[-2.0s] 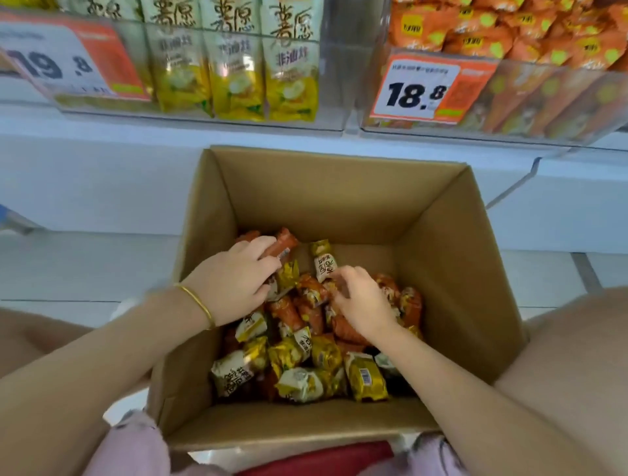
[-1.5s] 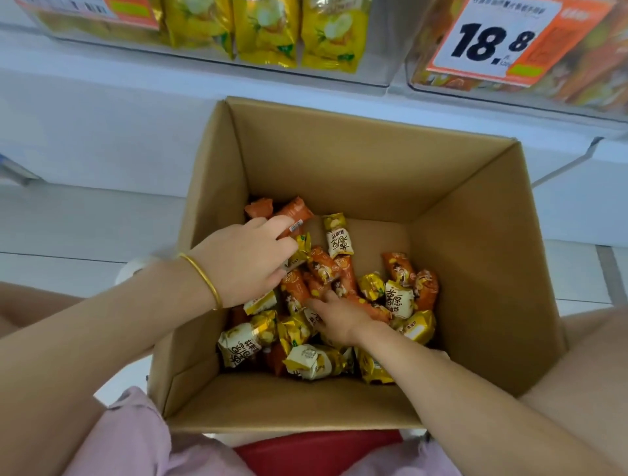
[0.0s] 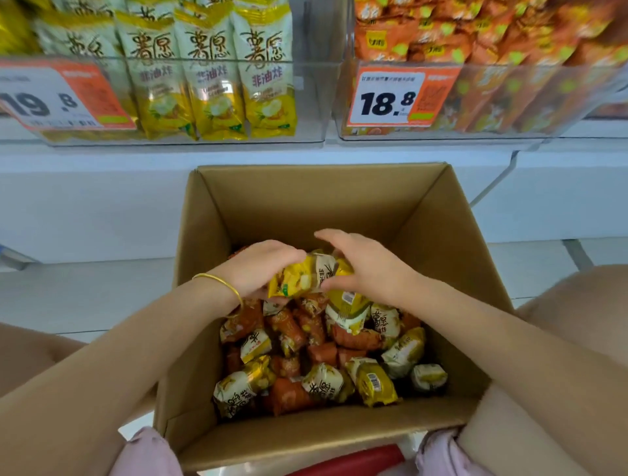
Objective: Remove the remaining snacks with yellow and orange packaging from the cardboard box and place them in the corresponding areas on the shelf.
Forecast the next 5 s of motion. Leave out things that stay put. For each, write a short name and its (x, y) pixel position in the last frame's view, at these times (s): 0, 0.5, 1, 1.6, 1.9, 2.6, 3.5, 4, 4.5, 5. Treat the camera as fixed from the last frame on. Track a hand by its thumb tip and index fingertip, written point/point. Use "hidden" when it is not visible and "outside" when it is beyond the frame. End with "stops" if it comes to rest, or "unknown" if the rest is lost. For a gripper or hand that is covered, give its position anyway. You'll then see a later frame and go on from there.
yellow and white snack packet: (299, 276) (283, 245) (266, 232) (278, 225) (279, 202) outside outside outside hidden hidden
yellow and white snack packet: (347, 297) (346, 226) (308, 239) (312, 247) (306, 231) outside outside outside outside outside
left hand: (308, 252)/(307, 258) (275, 246)/(293, 240) (290, 233)/(294, 222) (296, 235)/(300, 225) (286, 214)/(300, 198) outside outside outside stops
right hand: (315, 285)/(313, 232) (354, 205)/(355, 204) (318, 238)/(335, 193) (317, 256)/(310, 213) (318, 250)/(308, 196) outside outside outside outside outside

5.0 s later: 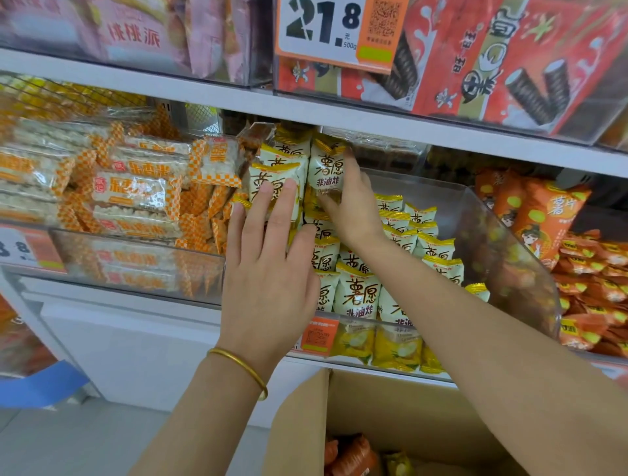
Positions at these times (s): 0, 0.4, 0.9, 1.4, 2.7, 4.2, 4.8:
left hand: (301, 255)/(304, 228) (300, 260)/(305, 234) (385, 404)/(393, 382) outside outside outside/(417, 445) outside/(490, 437)
right hand: (321, 192)/(342, 149) (327, 202)/(351, 155) (441, 383)/(448, 318) outside outside outside outside

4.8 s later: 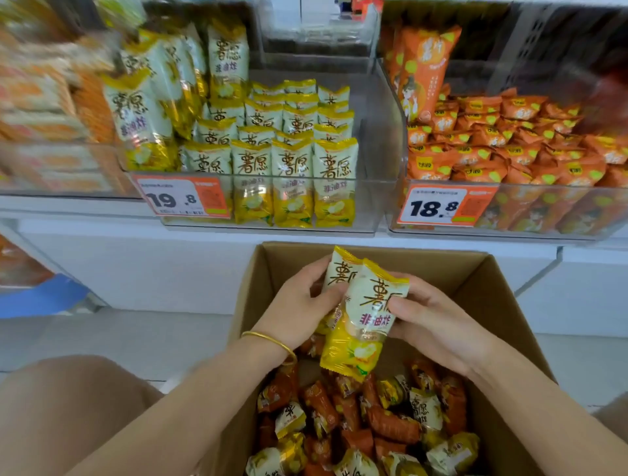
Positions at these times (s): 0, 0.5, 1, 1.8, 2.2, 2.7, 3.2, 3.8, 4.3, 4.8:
yellow and white snack packet: (339, 280) (248, 46) (181, 42) (187, 48) (193, 49) (194, 46) hidden hidden hidden hidden
yellow and white snack packet: (364, 320) (261, 128) (211, 102) (210, 96) (213, 101) (207, 99) (203, 104) stops
yellow and white snack packet: (290, 419) (290, 419) (290, 419) (290, 419) (290, 419) (290, 419) (290, 419) (290, 419) (282, 421) (346, 331)
yellow and white snack packet: (276, 458) (276, 458) (276, 458) (276, 458) (276, 458) (276, 458) (276, 458) (273, 463) (270, 462) (341, 358)
left hand: (345, 283)/(353, 255) (209, 103)/(210, 92) (158, 136)/(124, 81) (154, 134)/(122, 81) (158, 136)/(126, 83) (162, 138)/(130, 85) (271, 291)/(286, 273) (297, 324)/(303, 307) (297, 318)/(300, 301) (351, 384)/(332, 319)
right hand: (385, 304)/(356, 283) (271, 96)/(258, 85) (191, 69)/(188, 64) (192, 72)/(193, 67) (193, 114)/(203, 83) (189, 117)/(200, 92) (335, 314)/(329, 290) (296, 459)/(283, 416) (289, 468)/(271, 431) (340, 384)/(335, 335)

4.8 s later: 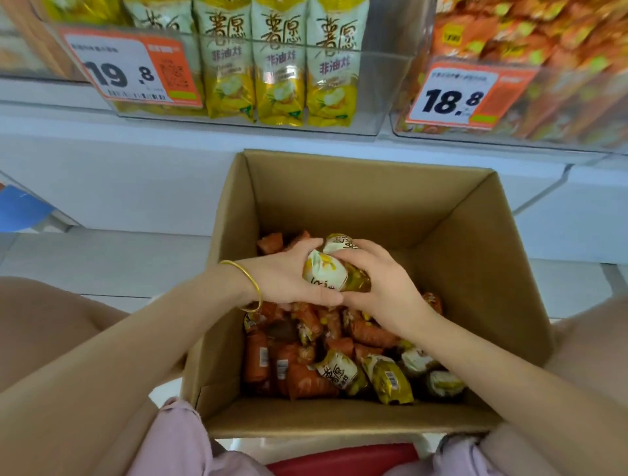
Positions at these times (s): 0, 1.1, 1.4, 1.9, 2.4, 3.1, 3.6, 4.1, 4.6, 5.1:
yellow and white snack packet: (339, 247) (317, 225) (309, 227) (337, 216) outside outside outside hidden hidden hidden
yellow and white snack packet: (334, 273) (417, 208) (392, 223) (361, 279) hidden outside outside outside outside outside
left hand: (343, 296)/(325, 236) (316, 202)/(323, 221) (317, 227)/(313, 220) (351, 215)/(339, 218) outside outside outside outside stops
right hand: (332, 297)/(328, 251) (411, 217)/(414, 194) (405, 229)/(392, 206) (371, 248)/(345, 230) outside outside outside outside outside outside

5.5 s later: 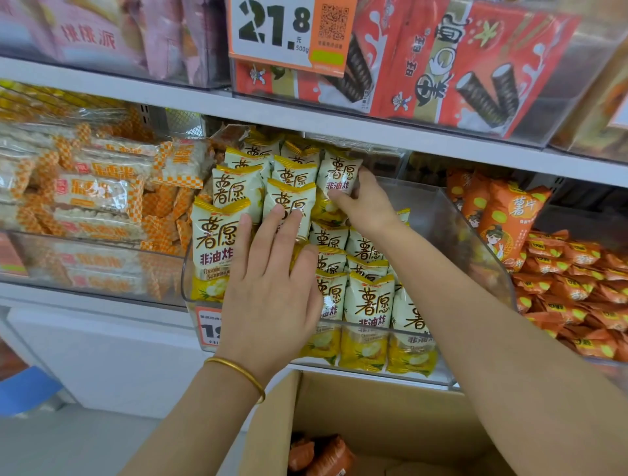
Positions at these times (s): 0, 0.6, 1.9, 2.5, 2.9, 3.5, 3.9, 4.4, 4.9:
left hand: (307, 271)/(304, 251) (307, 271)/(304, 251) (309, 272)/(304, 253) outside outside outside outside outside outside
right hand: (326, 188)/(342, 171) (326, 200)/(354, 170) (343, 205)/(344, 161) outside outside outside outside outside outside

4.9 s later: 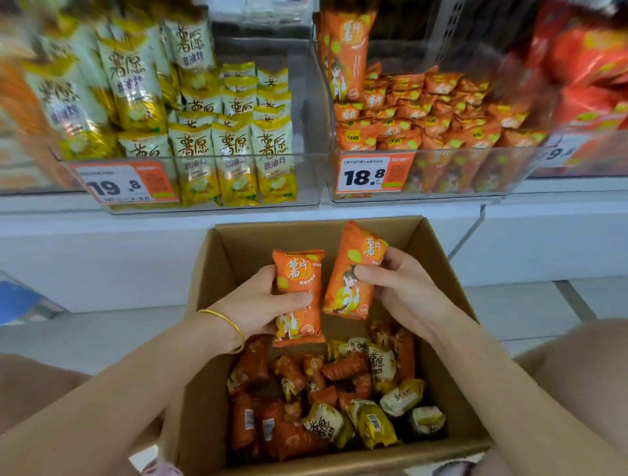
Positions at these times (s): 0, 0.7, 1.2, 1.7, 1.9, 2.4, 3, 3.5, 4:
orange snack packet: (297, 296) (432, 65) (350, 56) (347, 31) stops
orange snack packet: (354, 271) (459, 72) (363, 58) (377, 43) (364, 54) (356, 71) (357, 74) (357, 70) (353, 84)
left hand: (315, 295)/(302, 271) (380, 105)/(387, 77) (334, 109)/(329, 70) (335, 105)/(331, 56) (336, 101)/(332, 49) (349, 85)/(341, 40) (350, 93)/(338, 50) (348, 102)/(334, 45) (349, 107)/(339, 58)
right hand: (345, 280)/(347, 256) (453, 64)/(426, 50) (353, 66)/(360, 32) (382, 34)/(377, 26) (357, 53)/(368, 34) (355, 71)/(365, 61) (357, 67)/(360, 69) (351, 81)/(369, 62) (348, 102)/(363, 96)

